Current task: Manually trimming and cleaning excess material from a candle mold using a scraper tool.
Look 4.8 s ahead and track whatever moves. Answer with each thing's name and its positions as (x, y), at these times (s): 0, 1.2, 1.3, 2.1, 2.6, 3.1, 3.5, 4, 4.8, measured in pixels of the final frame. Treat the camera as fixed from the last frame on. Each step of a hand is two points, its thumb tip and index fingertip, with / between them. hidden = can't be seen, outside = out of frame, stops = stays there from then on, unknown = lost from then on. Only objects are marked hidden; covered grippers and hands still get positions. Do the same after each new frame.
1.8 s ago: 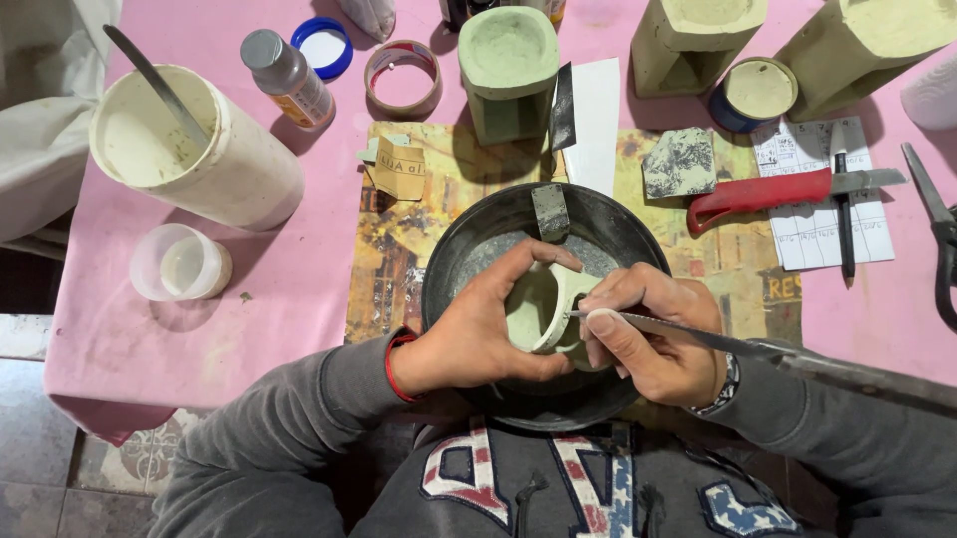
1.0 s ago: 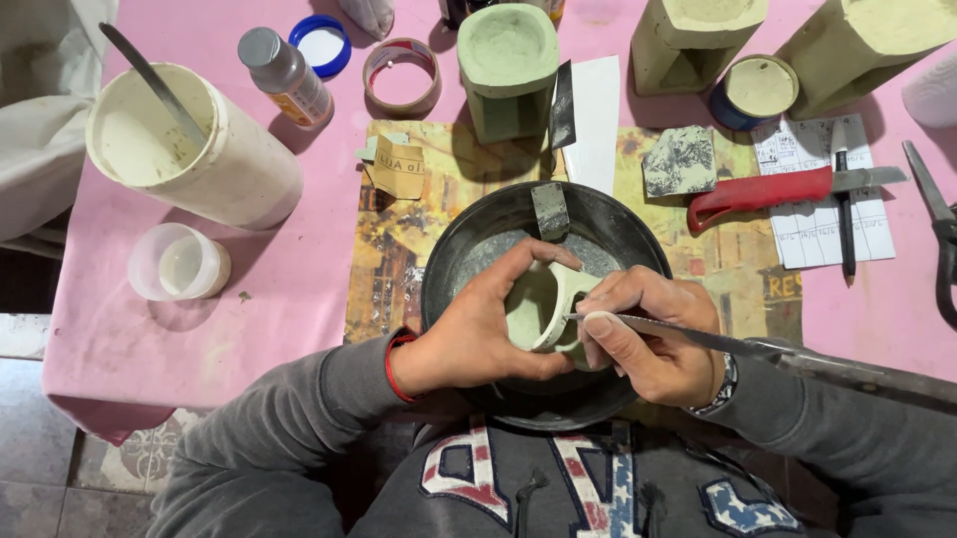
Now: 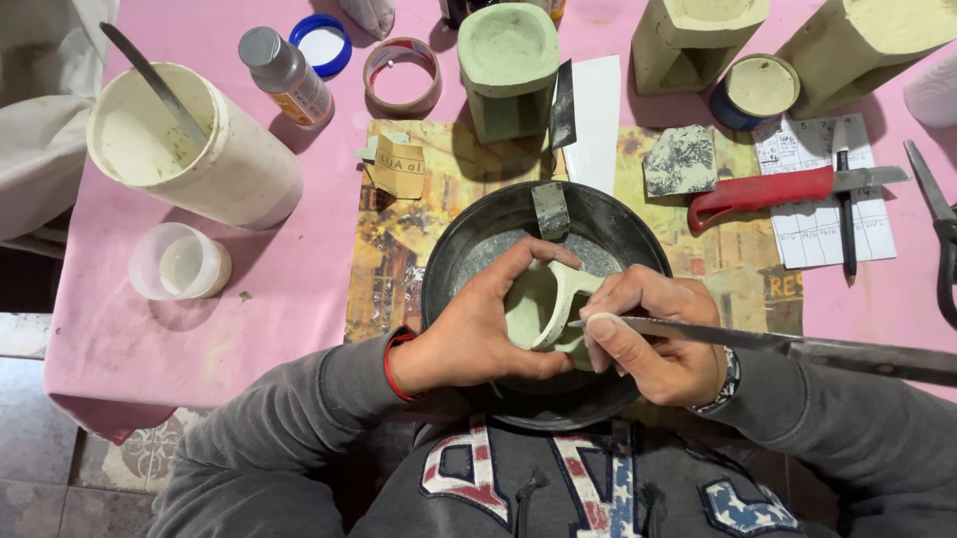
pale green candle holder casting: (553, 309) (577, 313) (580, 312) (620, 279) (593, 283) (577, 299) (570, 322) stops
long serrated knife with wooden handle: (775, 344) (803, 349) (804, 327) (821, 314) (795, 343) (797, 378) (743, 396) (741, 409) (737, 414)
left hand: (565, 363)/(572, 266) (565, 368)/(576, 258) (567, 368)/(576, 256) (649, 385)/(602, 200) (570, 258)/(611, 224) (561, 266)/(607, 251) (567, 276)/(598, 303) (572, 285)/(602, 306) (574, 286)/(602, 312)
right hand: (601, 321)/(602, 323) (690, 261)/(667, 241) (683, 236)/(654, 235) (716, 209)/(668, 200) (692, 239)/(665, 209) (609, 339)/(618, 323) (606, 350)/(606, 324) (597, 373)/(623, 348) (595, 367)/(623, 346)

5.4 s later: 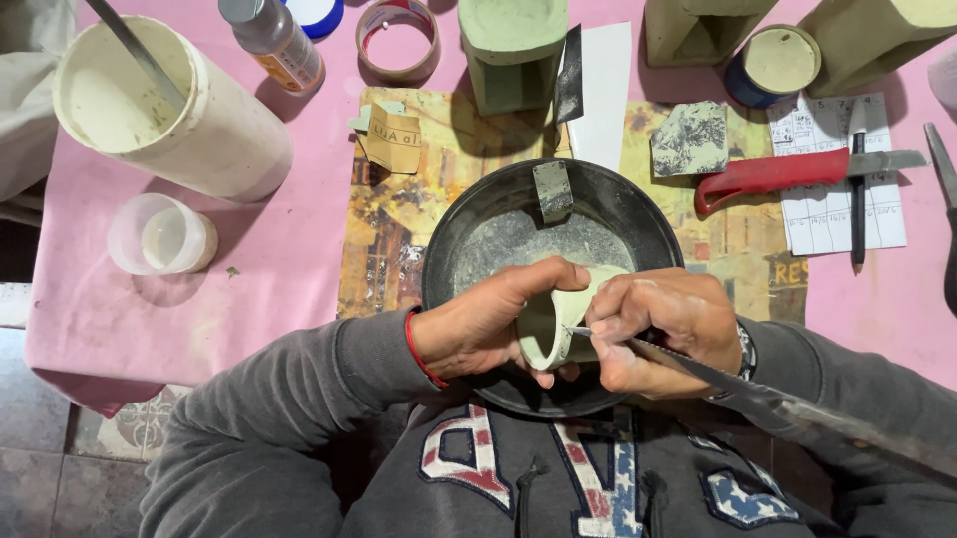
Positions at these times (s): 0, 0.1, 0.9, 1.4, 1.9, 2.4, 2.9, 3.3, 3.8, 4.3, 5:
long serrated knife with wooden handle: (755, 398) (759, 390) (756, 394) (757, 396) (758, 394) (752, 391) (764, 387) (763, 385) (764, 382) (761, 381) (780, 388)
left hand: (572, 272)/(597, 291) (571, 269)/(597, 296) (572, 271)/(597, 300) (571, 272)/(599, 301) (572, 270)/(598, 302) (571, 268)/(596, 297) (572, 269)/(596, 299) (571, 268)/(595, 298) (571, 270)/(595, 299) (571, 270)/(594, 303) (564, 264)/(607, 269)
right hand: (599, 358)/(623, 331) (602, 352)/(624, 328) (601, 360)/(622, 329) (596, 362)/(621, 332) (600, 364)/(626, 330) (594, 357)/(618, 327) (602, 366)/(628, 334) (600, 360)/(623, 329) (599, 360)/(619, 333) (598, 356)/(622, 328) (620, 333)/(647, 311)

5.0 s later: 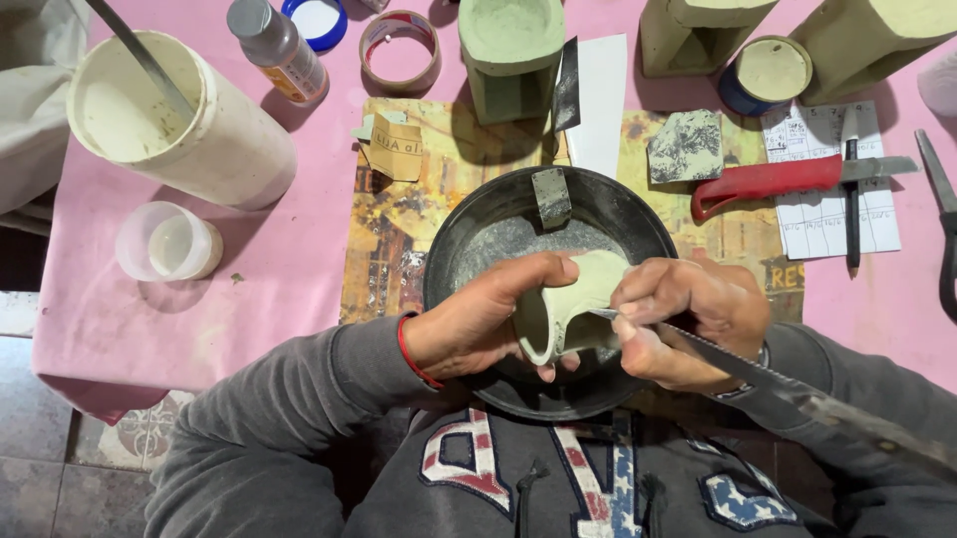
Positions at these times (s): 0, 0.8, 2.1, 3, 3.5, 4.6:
long serrated knife with wooden handle: (778, 390) (765, 386) (770, 374) (779, 364) stops
left hand: (565, 268)/(607, 273) (568, 268)/(607, 251) (567, 268)/(605, 260) stops
right hand: (620, 336)/(646, 314) (603, 364)/(628, 327) (605, 351)/(619, 330) (610, 336)/(629, 319) (605, 326)/(626, 309) (603, 324)/(623, 310)

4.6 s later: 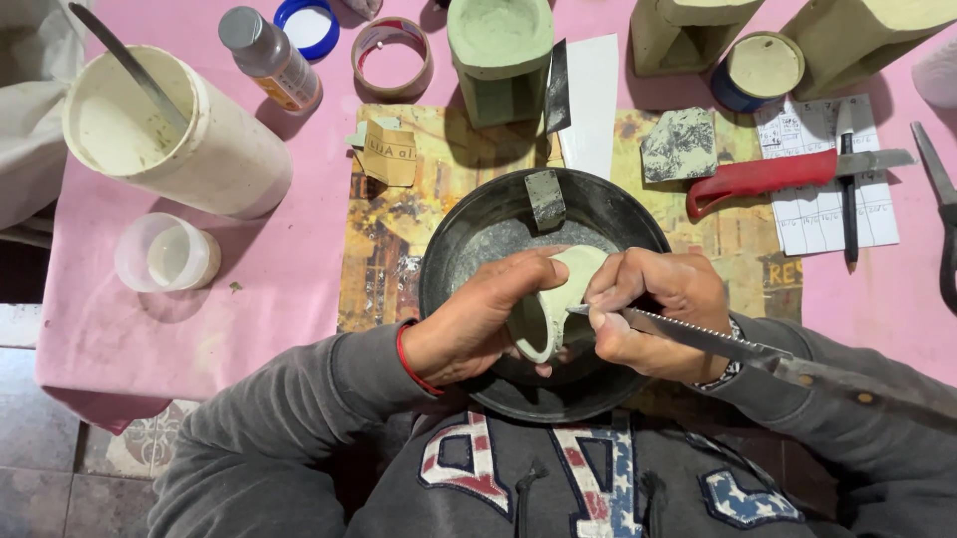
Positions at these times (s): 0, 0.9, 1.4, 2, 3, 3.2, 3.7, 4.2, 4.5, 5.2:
pale green candle holder casting: (562, 297) (561, 287) (564, 277) (561, 277) (559, 275) (553, 248) (561, 256) (562, 271) (566, 262) (565, 278)
long serrated knife with wooden handle: (766, 359) (756, 371) (747, 386) (755, 364) (769, 376) (818, 378) (749, 386) (710, 413) (724, 399) (771, 376)
left hand: (556, 267)/(596, 263) (554, 258)/(587, 247) (547, 248)/(581, 229) (549, 255)/(570, 230) (544, 246)/(577, 233) (568, 305)/(577, 184) (533, 224)/(571, 208) (536, 227)/(580, 249) (537, 229)/(581, 220) (557, 259)/(574, 220)
right hand: (596, 322)/(616, 307) (593, 343)/(609, 317) (587, 349)/(613, 322) (600, 312)/(617, 298) (612, 326)/(624, 314) (683, 305)/(695, 290) (649, 345)/(660, 301) (595, 363)/(603, 331) (708, 341)/(646, 320) (611, 350)/(629, 322)

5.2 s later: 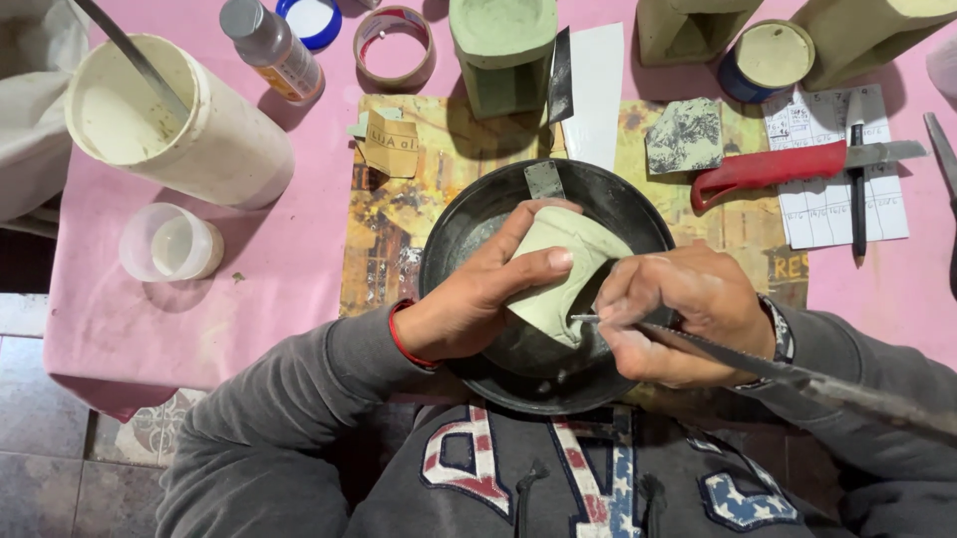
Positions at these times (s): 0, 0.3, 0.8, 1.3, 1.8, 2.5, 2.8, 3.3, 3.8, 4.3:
left hand: (559, 255)/(576, 215) (561, 255)/(575, 221) (569, 269)/(571, 232) (569, 273)/(564, 228) (567, 264)/(565, 232) stops
right hand: (614, 347)/(632, 318) (602, 349)/(631, 321) (603, 366)/(630, 335) (599, 344)/(630, 322) (600, 360)/(632, 331) (605, 352)/(634, 321) (604, 346)/(634, 318) (602, 342)/(634, 319) (603, 364)/(633, 330) (602, 358)/(628, 329)

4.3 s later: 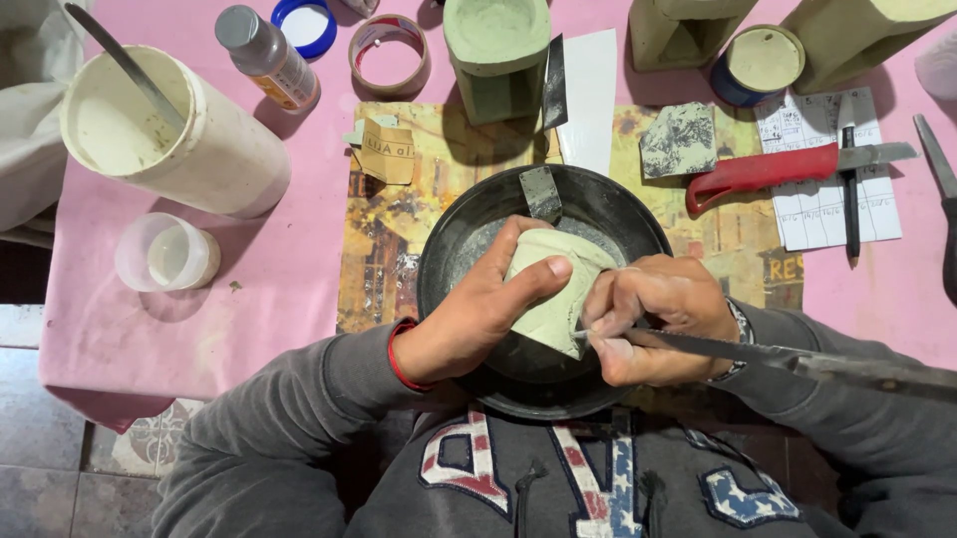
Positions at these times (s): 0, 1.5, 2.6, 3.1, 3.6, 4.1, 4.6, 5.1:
long serrated knife with wooden handle: (775, 357) (779, 357) (789, 345) (794, 363) (782, 356) stops
left hand: (558, 263)/(562, 239) (567, 282)/(559, 240) (565, 280)/(558, 243) (566, 285)/(557, 245) (564, 278)/(559, 247) (565, 282)/(560, 250) (568, 284)/(560, 250) (563, 275)/(558, 248)
right hand: (598, 357)/(624, 328) (598, 352)/(631, 323) (608, 318)/(640, 301) (602, 333)/(642, 308) (599, 341)/(633, 317) stops

